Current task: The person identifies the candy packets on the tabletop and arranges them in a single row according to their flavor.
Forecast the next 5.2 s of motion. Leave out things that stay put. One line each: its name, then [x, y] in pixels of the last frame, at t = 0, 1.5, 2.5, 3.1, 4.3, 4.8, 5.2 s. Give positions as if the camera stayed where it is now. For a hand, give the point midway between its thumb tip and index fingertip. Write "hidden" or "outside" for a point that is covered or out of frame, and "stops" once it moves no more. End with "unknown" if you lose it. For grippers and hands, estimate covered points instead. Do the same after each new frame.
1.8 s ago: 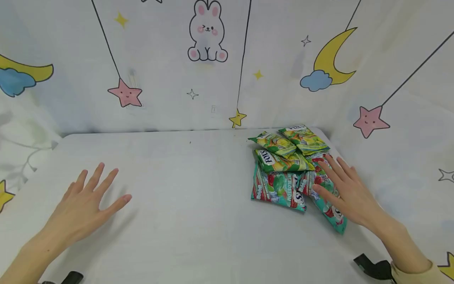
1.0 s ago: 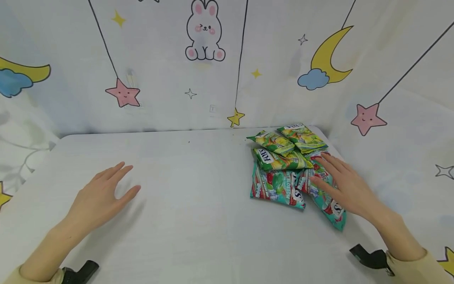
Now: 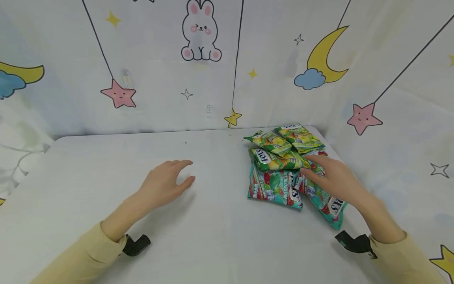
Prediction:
green and yellow Fox's candy packet: [278, 160] [278, 161] [277, 160] [276, 159] [258, 157] [255, 156] [253, 157]
left hand: [193, 171] [262, 164] [266, 166] [262, 162] [253, 154] [250, 154] [247, 155]
right hand: [306, 166] [296, 154] [294, 155] [297, 157] [276, 167] [272, 166] [275, 161]

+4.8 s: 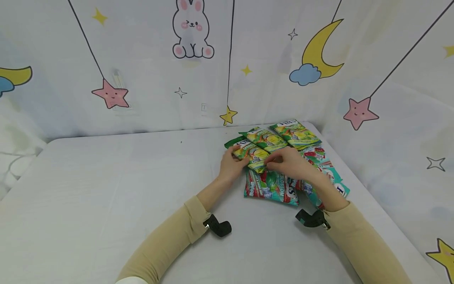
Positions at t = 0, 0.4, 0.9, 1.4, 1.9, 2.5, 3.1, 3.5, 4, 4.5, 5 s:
green and yellow Fox's candy packet: [250, 154] [249, 155] [248, 160] [246, 164] [245, 164] [240, 165] [230, 167] [223, 167] [216, 164] [203, 166] [185, 168]
left hand: [246, 152] [243, 153] [238, 157] [235, 161] [234, 161] [231, 161] [220, 164] [212, 163] [203, 162] [190, 165] [172, 168]
right hand: [268, 164] [271, 159] [270, 159] [266, 162] [261, 161] [256, 162] [247, 163] [239, 162] [231, 161] [217, 162] [199, 164]

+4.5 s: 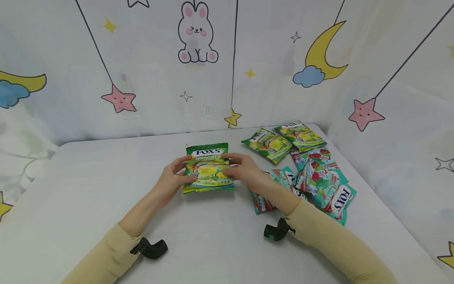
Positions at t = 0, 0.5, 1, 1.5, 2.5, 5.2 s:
green and yellow Fox's candy packet: [208, 168] [191, 170] [173, 170] [155, 167] [133, 168] [110, 169]
left hand: [195, 167] [177, 170] [160, 169] [140, 165] [116, 164] unknown
right hand: [222, 164] [204, 165] [187, 168] [170, 166] [149, 168] [127, 173]

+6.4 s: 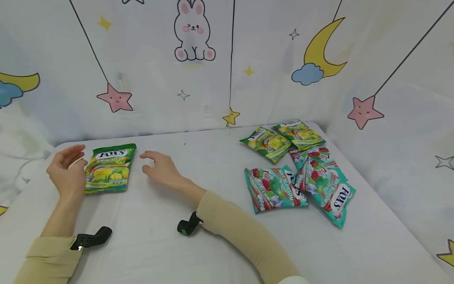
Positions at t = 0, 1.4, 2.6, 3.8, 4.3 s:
left hand: [83, 152] [198, 144] [249, 148] [258, 150] [258, 150]
right hand: [143, 161] [210, 137] [272, 129] [274, 134] [275, 134]

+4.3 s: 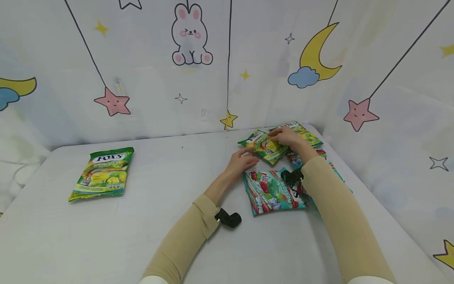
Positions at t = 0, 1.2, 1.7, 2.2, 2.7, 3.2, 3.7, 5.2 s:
green and yellow Fox's candy packet: [265, 147] [264, 147] [263, 147] [262, 147] [259, 147] [256, 147] [256, 148] [246, 147]
left hand: [256, 153] [256, 154] [255, 153] [254, 151] [251, 150] [248, 148] [247, 147] [234, 146]
right hand: [272, 136] [272, 136] [272, 136] [272, 136] [270, 136] [268, 137] [267, 138] [258, 138]

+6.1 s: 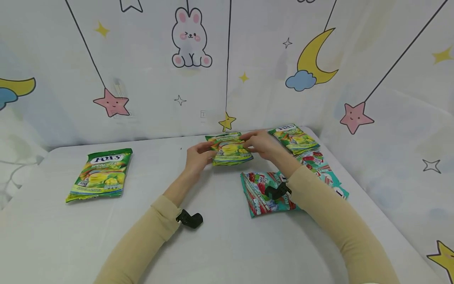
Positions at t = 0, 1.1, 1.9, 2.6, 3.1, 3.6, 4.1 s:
green and yellow Fox's candy packet: [229, 149] [214, 151] [200, 154] [184, 159] [177, 160] [166, 166] [158, 167]
left hand: [216, 148] [199, 151] [184, 153] [168, 157] [160, 158] [149, 164] [139, 164]
right hand: [243, 141] [228, 143] [213, 147] [199, 151] [192, 154] [182, 159] [173, 162]

